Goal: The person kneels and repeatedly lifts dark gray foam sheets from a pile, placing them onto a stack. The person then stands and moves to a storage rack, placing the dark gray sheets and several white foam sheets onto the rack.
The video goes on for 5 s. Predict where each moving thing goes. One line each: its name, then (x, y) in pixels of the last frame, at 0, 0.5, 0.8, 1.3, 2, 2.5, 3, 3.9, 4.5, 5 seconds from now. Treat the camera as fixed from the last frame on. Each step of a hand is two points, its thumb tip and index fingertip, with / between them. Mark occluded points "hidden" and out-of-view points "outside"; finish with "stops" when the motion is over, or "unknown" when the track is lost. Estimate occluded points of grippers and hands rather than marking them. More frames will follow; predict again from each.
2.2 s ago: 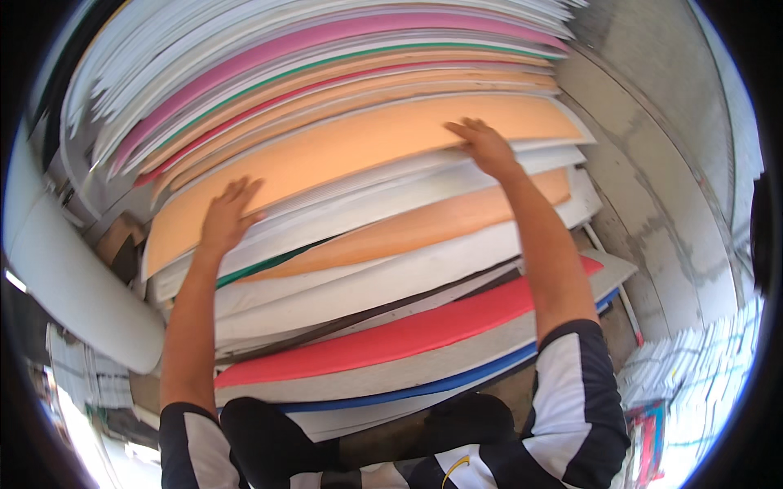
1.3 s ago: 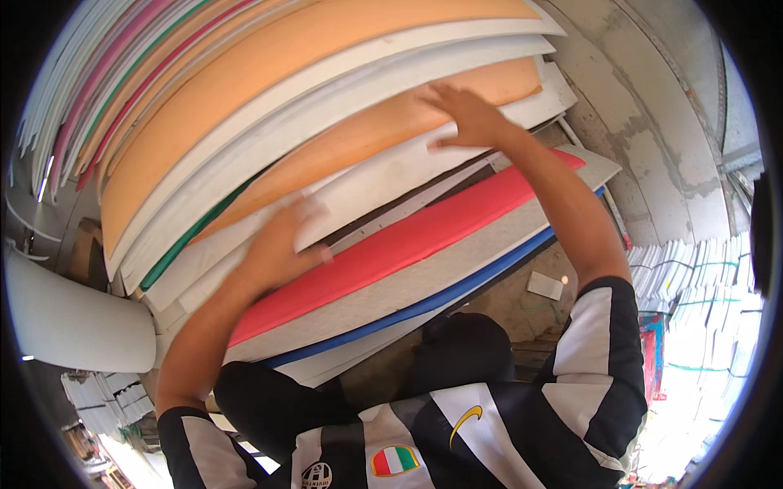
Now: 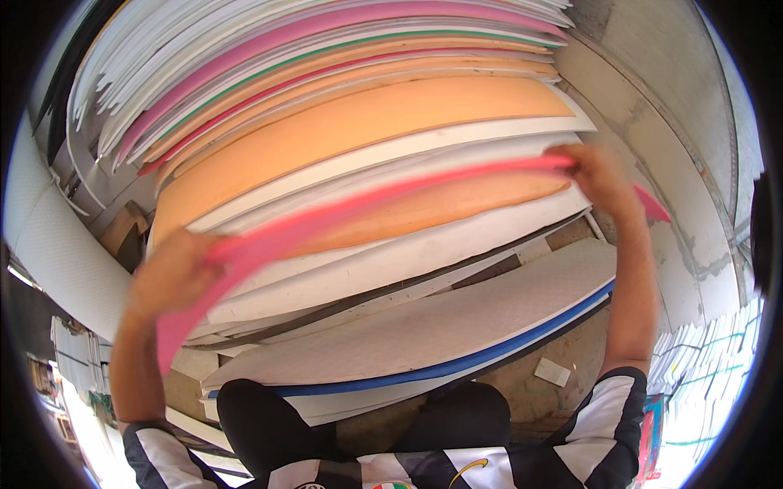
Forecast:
red foam sheet: (385, 196) (342, 110) (338, 90) (359, 107) (328, 118) (328, 118) (328, 118) (328, 118) hidden hidden
off-white textured foam sheet: (422, 334) (422, 334) (422, 334) (422, 334) (435, 330) (428, 306) (339, 205) (333, 138) (345, 122) (344, 126)
left hand: (217, 270)/(234, 238) (240, 175)/(255, 140) (239, 162)/(251, 124) (263, 170)/(264, 141) (372, 377)/(377, 340) (353, 346)/(357, 324) (227, 266)/(237, 230) (222, 208)/(238, 175) (252, 202)/(249, 166) (259, 205)/(261, 167)
right hand: (575, 170)/(551, 150) (479, 104)/(458, 84) (480, 99)/(464, 74) (467, 105)/(449, 85) (500, 347)/(482, 313) (511, 287)/(497, 277) (573, 171)/(562, 144) (555, 127)/(537, 102) (513, 120)/(493, 98) (517, 132)/(505, 103)

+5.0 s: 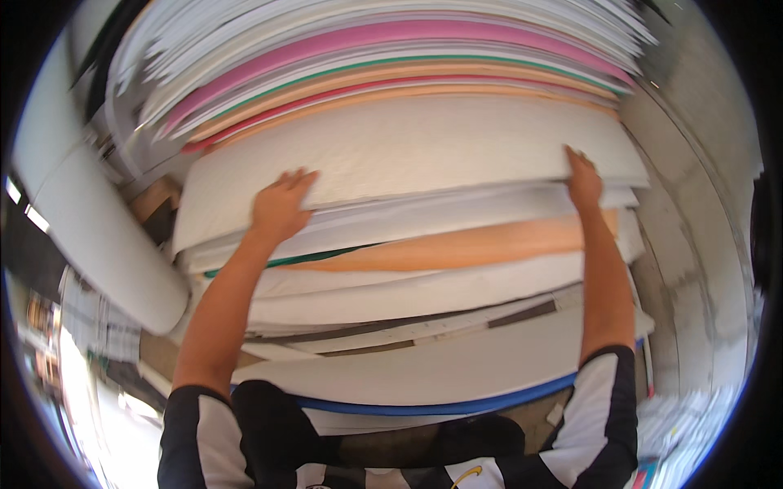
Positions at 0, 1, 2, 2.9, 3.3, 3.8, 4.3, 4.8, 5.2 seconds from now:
off-white textured foam sheet: (410, 144) (439, 187) stops
smooth white foam sheet: (434, 373) (434, 373) (481, 337) (422, 155) (425, 128) (422, 131) (411, 146) stops
blue foam sheet: (434, 408) (434, 408) (434, 408) (434, 408) (434, 408) (434, 408) (434, 408) (476, 375) (488, 357)
left hand: (306, 211)/(315, 171) (391, 308)/(399, 265) (359, 356)/(361, 344) (319, 219)/(321, 174) (335, 190)/(332, 148) (350, 194)/(335, 146) (384, 238)/(378, 193) (402, 413)/(402, 384) (384, 394)/(386, 367)
right hand: (574, 176)/(568, 145) (549, 243)/(552, 210) (570, 322)/(557, 313) (563, 176)/(539, 151) (551, 149)/(529, 124) (553, 151)/(533, 124) (544, 186)/(530, 153) (511, 400)/(506, 370) (516, 364)/(504, 349)

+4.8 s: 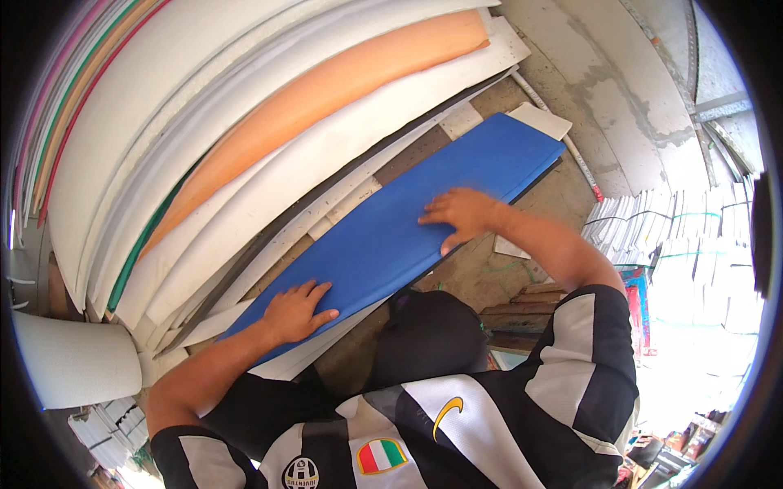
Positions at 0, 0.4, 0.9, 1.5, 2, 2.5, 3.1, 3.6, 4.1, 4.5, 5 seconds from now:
blue foam sheet: (391, 238) (394, 214) (309, 210) hidden (159, 69) (171, 40) (179, 26) (130, 77) (176, 50) stops
cream-white foam sheet: hidden (352, 259) (352, 259) (352, 259) (352, 259) (352, 259) (352, 259) (352, 259) (352, 259) (379, 229) (292, 172)
left hand: (337, 316)/(325, 284) (308, 305)/(297, 276) (227, 296)/(226, 269) unknown
right hand: (444, 249)/(423, 219) (430, 209)/(409, 198) (418, 153)/(404, 141) outside outside outside outside outside (381, 152)/(358, 119) (455, 206)/(435, 194) (486, 94)/(464, 80)

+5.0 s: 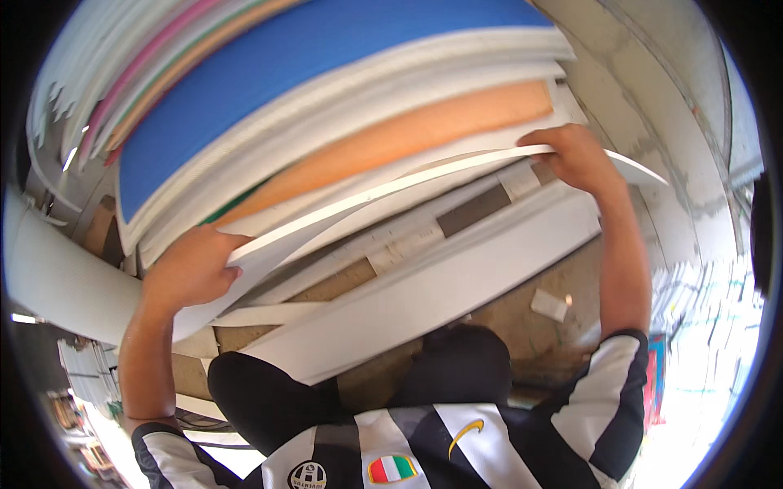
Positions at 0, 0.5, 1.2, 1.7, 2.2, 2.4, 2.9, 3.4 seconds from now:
cream-white foam sheet: (391, 188) (258, 15) (264, 43) (289, 34) (247, 73) stops
narrow white foam sheet: (428, 293) (428, 293) (428, 293) (428, 293) (428, 293) (437, 286) (405, 249) (219, 175)
left hand: (233, 275)/(248, 246) (131, 165)/(147, 113) (229, 120)/(210, 93) (225, 115)/(205, 89) (407, 278)/(400, 237) (418, 335)/(409, 288) (346, 302)/(349, 278) (220, 215)/(231, 186)
right hand: (543, 157)/(527, 144) outside (415, 17)/(389, 4) (415, 31)/(391, 12) (456, 272)/(443, 242) (475, 320)/(447, 283) (482, 234)/(480, 222) (528, 124)/(506, 102)

